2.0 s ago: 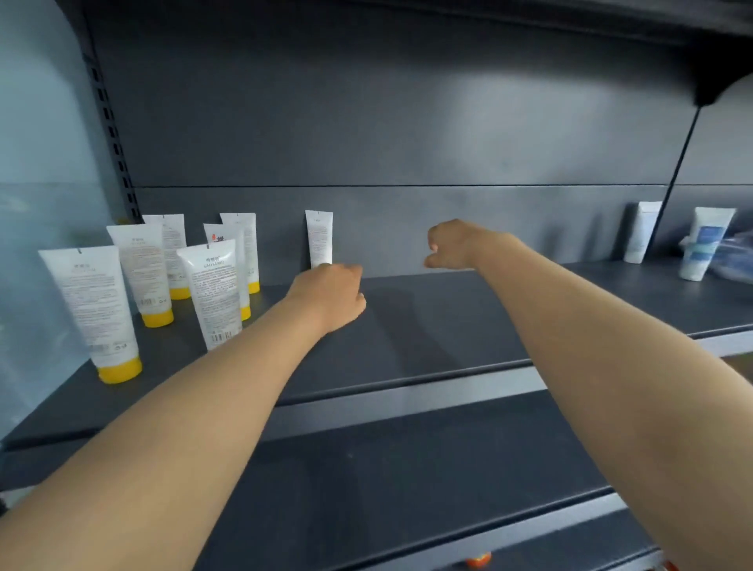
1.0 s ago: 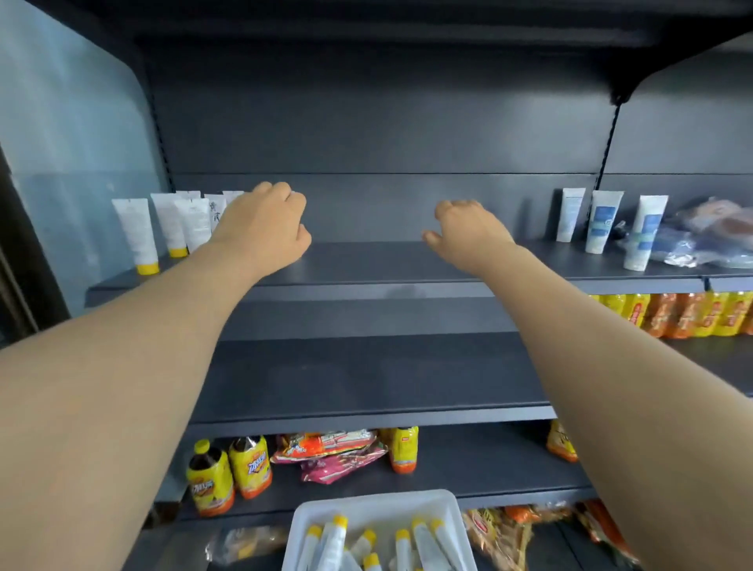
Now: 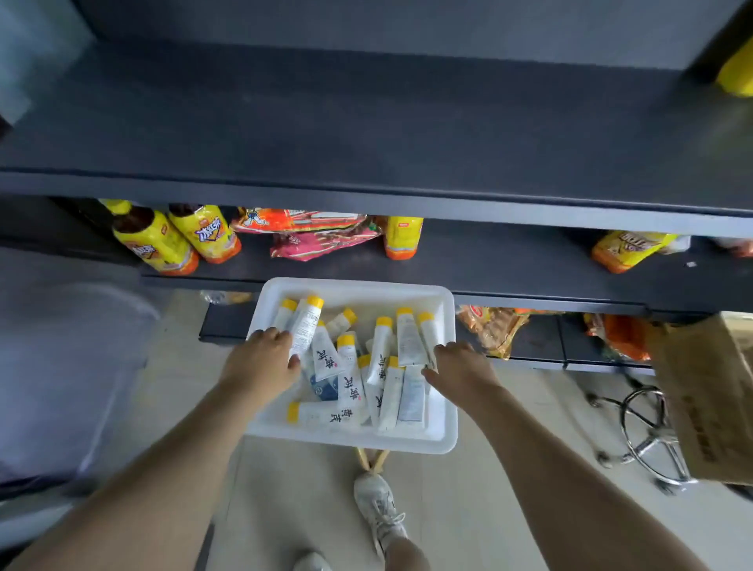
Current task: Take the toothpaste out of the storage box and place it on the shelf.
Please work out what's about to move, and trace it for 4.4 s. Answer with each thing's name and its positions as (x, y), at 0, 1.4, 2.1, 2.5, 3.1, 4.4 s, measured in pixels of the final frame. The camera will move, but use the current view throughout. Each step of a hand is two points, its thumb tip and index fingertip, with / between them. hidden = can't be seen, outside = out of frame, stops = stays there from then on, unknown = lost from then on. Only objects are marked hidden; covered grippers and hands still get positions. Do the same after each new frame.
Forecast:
white toothpaste tube with yellow cap: (305, 326) (331, 335) (305, 317) (278, 240) hidden outside
white toothpaste tube with yellow cap: (409, 338) (399, 334) (398, 324) (424, 243) outside outside
left hand: (293, 348)/(281, 342) (318, 337)/(313, 345) (291, 304)/(292, 308) (241, 206)/(245, 235) unknown
right hand: (424, 363)/(441, 354) (390, 351)/(412, 352) (415, 308)/(422, 325) (435, 211)/(444, 226) unknown

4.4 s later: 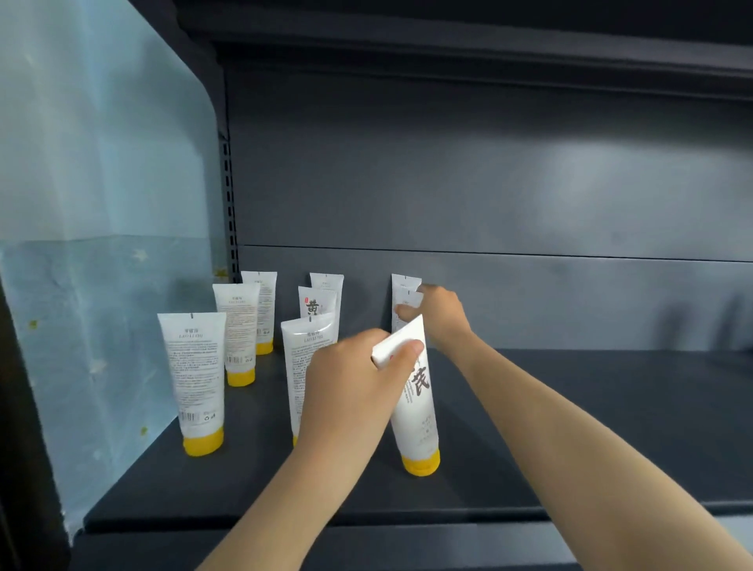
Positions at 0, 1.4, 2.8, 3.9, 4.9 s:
white toothpaste tube with yellow cap: (412, 398) (450, 378) (445, 397) (491, 432) (491, 432)
white toothpaste tube with yellow cap: (407, 306) (413, 333) stops
left hand: (414, 331)/(392, 364) (436, 308)/(409, 335) (444, 339)/(418, 329) outside outside
right hand: (401, 306)/(414, 300) (467, 436)/(481, 440) (477, 445)/(484, 439) outside outside

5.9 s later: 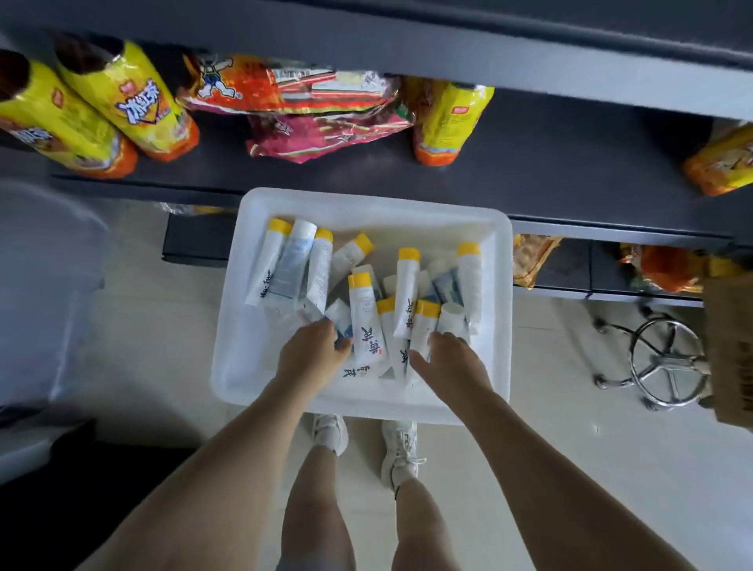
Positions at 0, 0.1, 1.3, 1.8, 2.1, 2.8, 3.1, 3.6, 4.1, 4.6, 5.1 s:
white toothpaste tube with yellow cap: (366, 320) (366, 320) (336, 287) (318, 289) (346, 252) hidden hidden hidden hidden hidden hidden
white toothpaste tube with yellow cap: (406, 292) (406, 292) (396, 289) (398, 292) (461, 279) hidden hidden hidden hidden hidden hidden
left hand: (347, 333)/(330, 341) (363, 335)/(343, 348) (317, 284)/(309, 284) (306, 281)/(302, 280) (320, 243)/(326, 240) unknown
right hand: (411, 344)/(429, 349) (413, 346)/(430, 350) (385, 309)/(378, 325) (417, 306)/(411, 326) (480, 269)/(474, 289) unknown

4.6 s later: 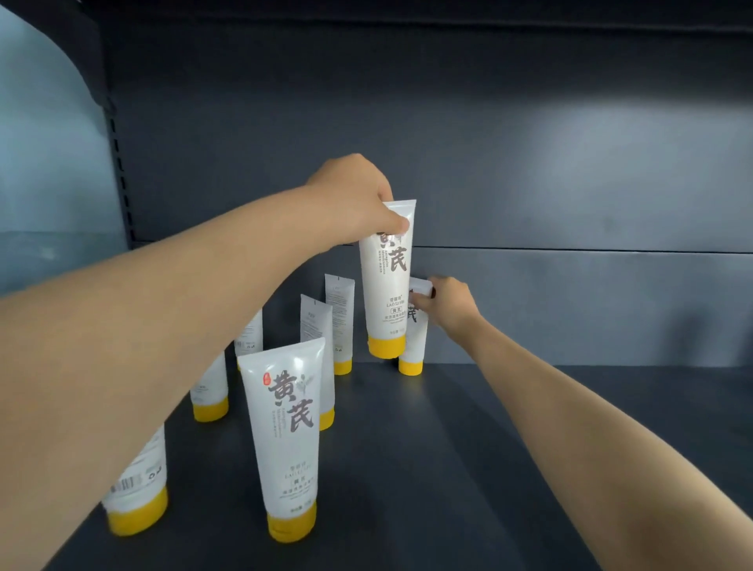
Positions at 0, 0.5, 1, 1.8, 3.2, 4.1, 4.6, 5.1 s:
white toothpaste tube with yellow cap: (387, 279) (408, 286) (438, 338) (423, 364) (437, 382) stops
left hand: (404, 222)/(390, 224) (420, 230)/(399, 231) (441, 287)/(424, 289) (428, 316)/(406, 316) (551, 235)/(531, 256) unknown
right hand: (409, 296)/(428, 305) (456, 341)/(472, 356) (483, 478)/(491, 460) (482, 475)/(490, 459) (654, 395)/(735, 404) unknown

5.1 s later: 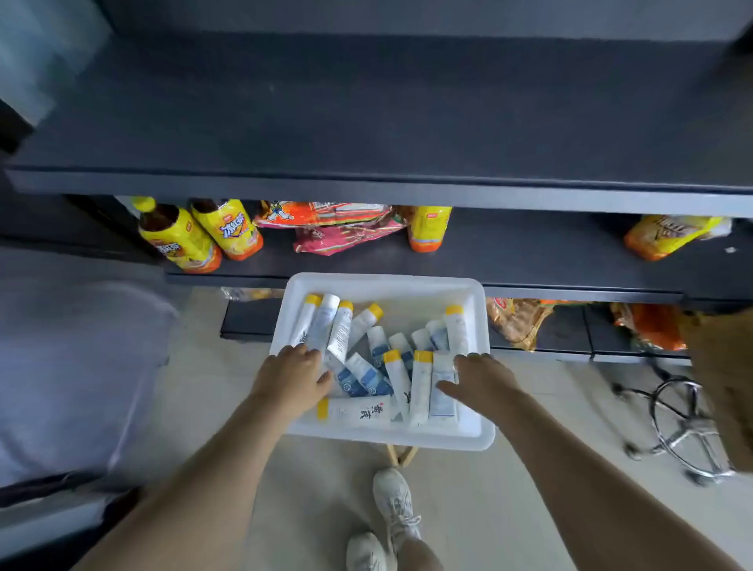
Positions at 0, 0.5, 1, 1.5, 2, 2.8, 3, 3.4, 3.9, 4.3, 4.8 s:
white toothpaste tube with yellow cap: (339, 332) (339, 332) (337, 318) (347, 344) (348, 339) (382, 243) (406, 166) outside hidden outside outside
white toothpaste tube with yellow cap: (420, 386) (420, 386) (420, 377) (411, 369) (414, 362) (534, 251) (694, 139) hidden hidden hidden hidden
left hand: (328, 365)/(313, 357) (346, 348)/(329, 343) (326, 318)/(323, 321) (336, 332)/(335, 330) (338, 320)/(336, 325) (373, 206)/(350, 217) (419, 78)/(377, 111) unknown
right hand: (437, 378)/(459, 370) (418, 395)/(435, 398) (411, 396)/(424, 401) (408, 393)/(412, 393) (422, 366)/(420, 387) (540, 227)/(551, 231) (704, 61)/(741, 80) unknown

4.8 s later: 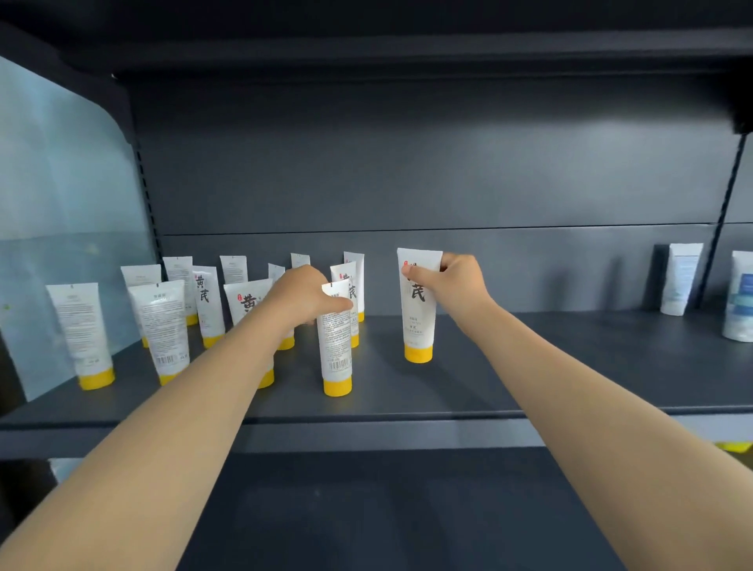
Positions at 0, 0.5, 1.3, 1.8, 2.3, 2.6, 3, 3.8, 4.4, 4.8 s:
white toothpaste tube with yellow cap: (418, 305) (451, 299) (424, 288) (414, 285) (410, 284) stops
left hand: (351, 301)/(328, 307) (370, 269)/(363, 276) (449, 386)/(447, 380) (450, 384)/(447, 376) (453, 384)/(450, 376) (452, 384)/(449, 374) (449, 384)/(447, 378) (420, 293)/(411, 284) (478, 383)/(425, 334) (320, 463)/(284, 391)
right hand: (405, 266)/(409, 272) (433, 260)/(441, 267) (411, 264)/(421, 270) (405, 285)/(412, 286) (401, 288)/(412, 284) (400, 287)/(413, 286) (420, 311)/(439, 316) (540, 298)/(549, 278) (737, 355)/(717, 305) (616, 471)/(624, 383)

